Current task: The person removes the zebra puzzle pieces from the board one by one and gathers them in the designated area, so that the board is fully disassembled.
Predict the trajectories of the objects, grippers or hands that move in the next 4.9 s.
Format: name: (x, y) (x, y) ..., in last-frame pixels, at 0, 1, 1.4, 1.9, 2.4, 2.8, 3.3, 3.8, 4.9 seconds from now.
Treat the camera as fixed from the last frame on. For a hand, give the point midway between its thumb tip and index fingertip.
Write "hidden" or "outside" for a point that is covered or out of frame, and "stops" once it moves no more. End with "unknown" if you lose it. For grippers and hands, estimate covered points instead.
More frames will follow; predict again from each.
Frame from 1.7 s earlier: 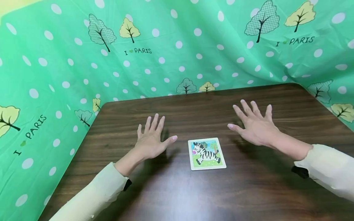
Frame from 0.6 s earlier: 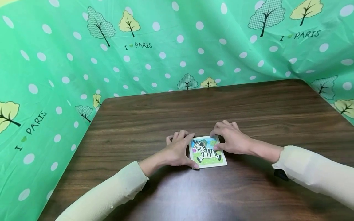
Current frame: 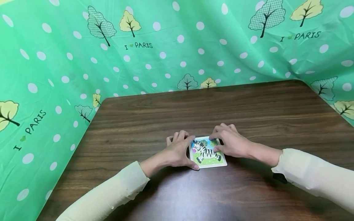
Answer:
right hand: (217, 146) (222, 148) (222, 149) (221, 145) (220, 145) (220, 145) (221, 145) (218, 144) (223, 140)

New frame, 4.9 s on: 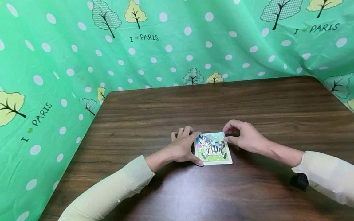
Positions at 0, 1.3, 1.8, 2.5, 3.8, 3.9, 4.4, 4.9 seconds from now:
blue and green corner puzzle piece with tree: (219, 138) (223, 142) (252, 127) stops
blue edge puzzle piece with dark bush: (210, 139) (210, 139) (210, 139) (210, 139) (211, 138) (212, 137) (252, 120) (271, 122)
right hand: (229, 137) (228, 145) (258, 128) (227, 135) (216, 141) (217, 141) (259, 122) (277, 123)

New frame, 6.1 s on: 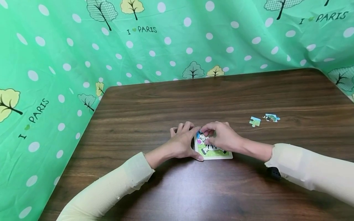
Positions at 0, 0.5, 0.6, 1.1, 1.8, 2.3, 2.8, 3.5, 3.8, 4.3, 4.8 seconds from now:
blue corner puzzle piece with zebra head: (201, 135) (202, 134) (202, 134) (201, 133) (239, 123) (305, 113) (300, 115) stops
right hand: (209, 138) (209, 137) (208, 137) (208, 136) (247, 124) (316, 110) (312, 111) (234, 134) (224, 142) (224, 146) (225, 145)

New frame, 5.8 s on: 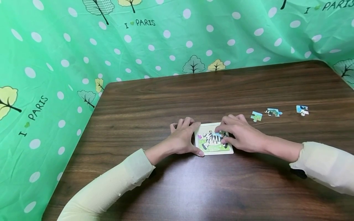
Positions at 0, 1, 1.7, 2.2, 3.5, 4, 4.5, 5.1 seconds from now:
puzzle piece with zebra rump and tail: (221, 135) (219, 134) (223, 130) (233, 128) (262, 128) stops
black and white striped puzzle piece: (213, 138) (212, 136) (216, 135) (216, 136) (216, 136) (215, 136) (216, 136) (234, 131)
right hand: (224, 138) (222, 135) (227, 133) (235, 129) (226, 133) (220, 139) (220, 141) (237, 133)

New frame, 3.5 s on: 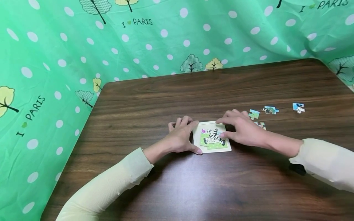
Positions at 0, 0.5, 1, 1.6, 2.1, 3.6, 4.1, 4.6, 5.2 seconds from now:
black and white striped puzzle piece: (214, 134) (213, 134) (214, 135) (231, 129) (276, 114) (278, 121) stops
right hand: (224, 131) (218, 137) (218, 139) (234, 131) (279, 117) (211, 138) (211, 139) (210, 139) (212, 141)

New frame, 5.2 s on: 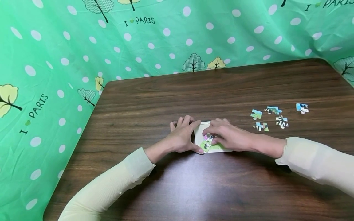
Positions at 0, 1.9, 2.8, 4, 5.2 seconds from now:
green puzzle piece with pink zebra muzzle: (209, 139) hidden (323, 123) stops

